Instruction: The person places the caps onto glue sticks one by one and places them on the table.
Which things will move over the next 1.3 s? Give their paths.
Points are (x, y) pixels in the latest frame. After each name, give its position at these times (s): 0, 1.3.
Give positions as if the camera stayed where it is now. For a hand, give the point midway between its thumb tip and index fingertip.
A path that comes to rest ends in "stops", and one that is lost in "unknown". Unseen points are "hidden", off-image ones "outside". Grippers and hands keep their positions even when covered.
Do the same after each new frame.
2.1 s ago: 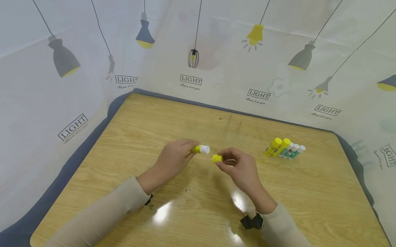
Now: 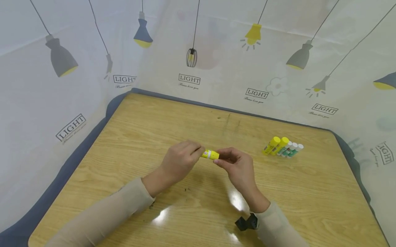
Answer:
yellow glue stick: (202, 153) (214, 154)
yellow glue stick cap: (215, 156) (229, 156)
left hand: (202, 147) (210, 150)
right hand: (215, 155) (226, 155)

